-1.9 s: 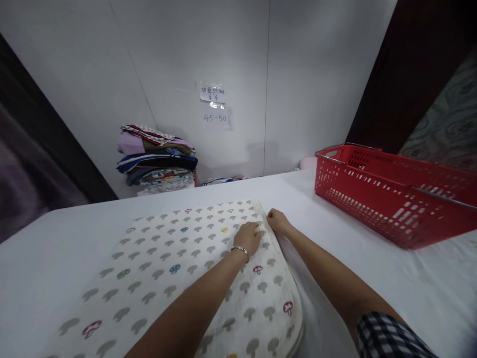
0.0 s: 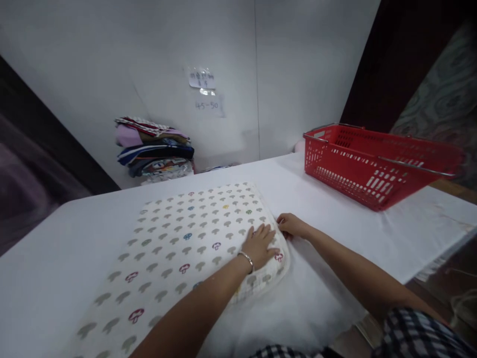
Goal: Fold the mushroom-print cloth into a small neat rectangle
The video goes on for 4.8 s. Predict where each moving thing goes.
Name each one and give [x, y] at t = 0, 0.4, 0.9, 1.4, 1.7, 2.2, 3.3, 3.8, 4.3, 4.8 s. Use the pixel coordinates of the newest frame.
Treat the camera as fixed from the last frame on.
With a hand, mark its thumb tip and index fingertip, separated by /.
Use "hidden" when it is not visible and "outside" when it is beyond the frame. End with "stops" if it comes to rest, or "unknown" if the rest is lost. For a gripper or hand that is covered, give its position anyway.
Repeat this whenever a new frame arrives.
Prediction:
white mushroom-print cloth: [194, 241] [193, 241] [197, 240] [202, 240] [201, 241] [202, 239] [211, 239] [212, 239] [205, 237] [203, 245]
right hand: [278, 230]/[276, 226] [269, 216]/[269, 217] [251, 186]/[253, 187] [249, 182]/[251, 181] [253, 185]/[253, 181] [239, 194]/[240, 188] [222, 195]/[225, 188] [237, 191]/[241, 185] [261, 230]/[260, 216] [277, 247]/[271, 232]

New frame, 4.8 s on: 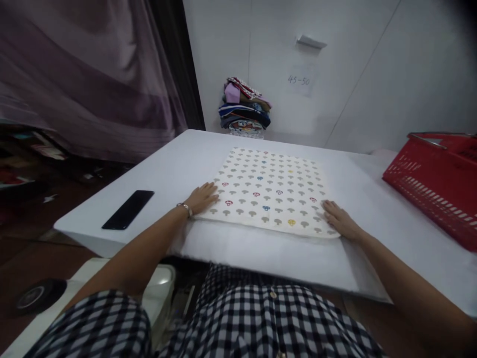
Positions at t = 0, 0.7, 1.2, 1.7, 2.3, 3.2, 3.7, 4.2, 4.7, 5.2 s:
left hand: [215, 197]/[215, 188] [190, 224]/[197, 216] [191, 222]/[193, 219] [182, 223]/[197, 209] [185, 207]/[203, 202] [187, 172]/[196, 179] unknown
right hand: [327, 214]/[323, 204] [323, 247]/[316, 228] unknown

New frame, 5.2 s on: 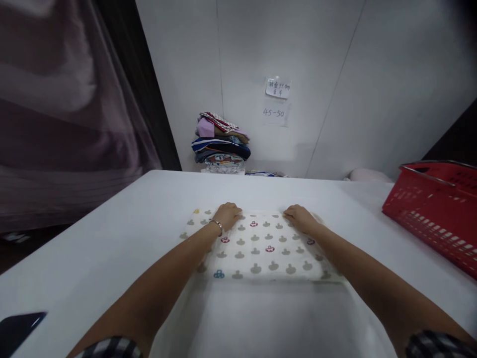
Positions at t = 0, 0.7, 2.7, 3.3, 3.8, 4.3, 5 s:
white mushroom-print cloth: [259, 244] [259, 243] [323, 294] [319, 286] [265, 261] [264, 262] [271, 269]
left hand: [241, 216]/[242, 214] [243, 212]/[241, 209] [245, 296]/[235, 295] [245, 266]/[244, 269] [189, 253]/[186, 254] [189, 249]/[190, 251] [196, 295]/[199, 291]
right hand: [285, 215]/[283, 217] [287, 213]/[287, 212] [336, 259]/[332, 244] [375, 246]/[385, 241] [328, 235]/[337, 221] [272, 221]/[258, 211] [299, 282]/[289, 262]

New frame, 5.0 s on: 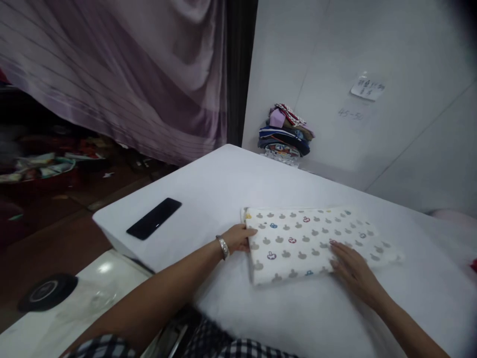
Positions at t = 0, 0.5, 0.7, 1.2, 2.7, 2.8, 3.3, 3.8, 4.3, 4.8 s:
white mushroom-print cloth: [313, 242] [313, 241] [311, 242] [309, 242] [307, 240] [307, 241] [307, 241] [305, 241] [301, 242] [297, 241]
right hand: [333, 265]/[328, 247] [316, 231]/[311, 222] [299, 216]/[293, 210] [294, 209]/[292, 209] [290, 211]/[287, 212] [290, 211]/[286, 212] [290, 210]/[288, 211] [287, 209]/[284, 207] [315, 207]/[312, 207] [318, 205]/[314, 206]

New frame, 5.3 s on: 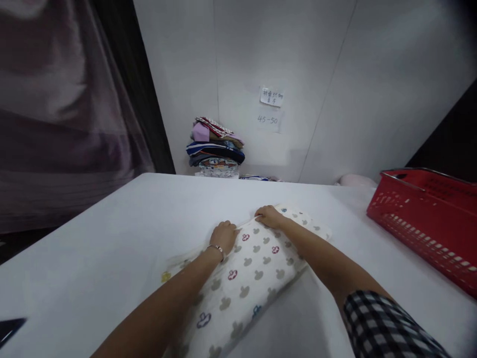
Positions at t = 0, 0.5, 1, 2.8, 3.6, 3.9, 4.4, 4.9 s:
white mushroom-print cloth: [248, 267] [248, 267] [248, 265] [249, 261] [264, 273] [271, 274] stops
left hand: [237, 231]/[236, 233] [234, 228]/[234, 231] [234, 228]/[234, 231] [229, 357]/[240, 298] outside/[230, 344] [228, 352]/[220, 302] [182, 267]/[176, 265] [179, 263]/[178, 266]
right hand: [256, 220]/[254, 219] [284, 211]/[284, 204] [288, 213]/[285, 205] [323, 224]/[327, 224] [339, 251]/[354, 238] [297, 279]/[291, 256] [269, 281]/[263, 257] [259, 284]/[255, 260]

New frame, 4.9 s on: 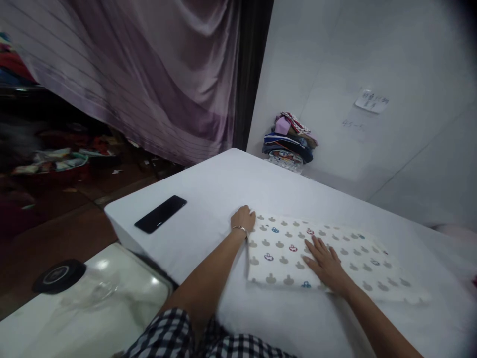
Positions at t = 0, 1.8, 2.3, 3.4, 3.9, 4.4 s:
white mushroom-print cloth: [320, 255] [391, 261] [368, 261] [356, 254] [355, 254] [323, 249]
left hand: [253, 211]/[249, 213] [423, 209]/[417, 210] [354, 233]/[350, 227] [355, 240]/[343, 225] [332, 227]/[321, 217] [305, 219]/[299, 206]
right hand: [305, 257]/[304, 240] [475, 235]/[430, 220] [397, 256]/[391, 243] [366, 249]/[368, 237] [394, 255]/[398, 251] [367, 291]/[359, 277]

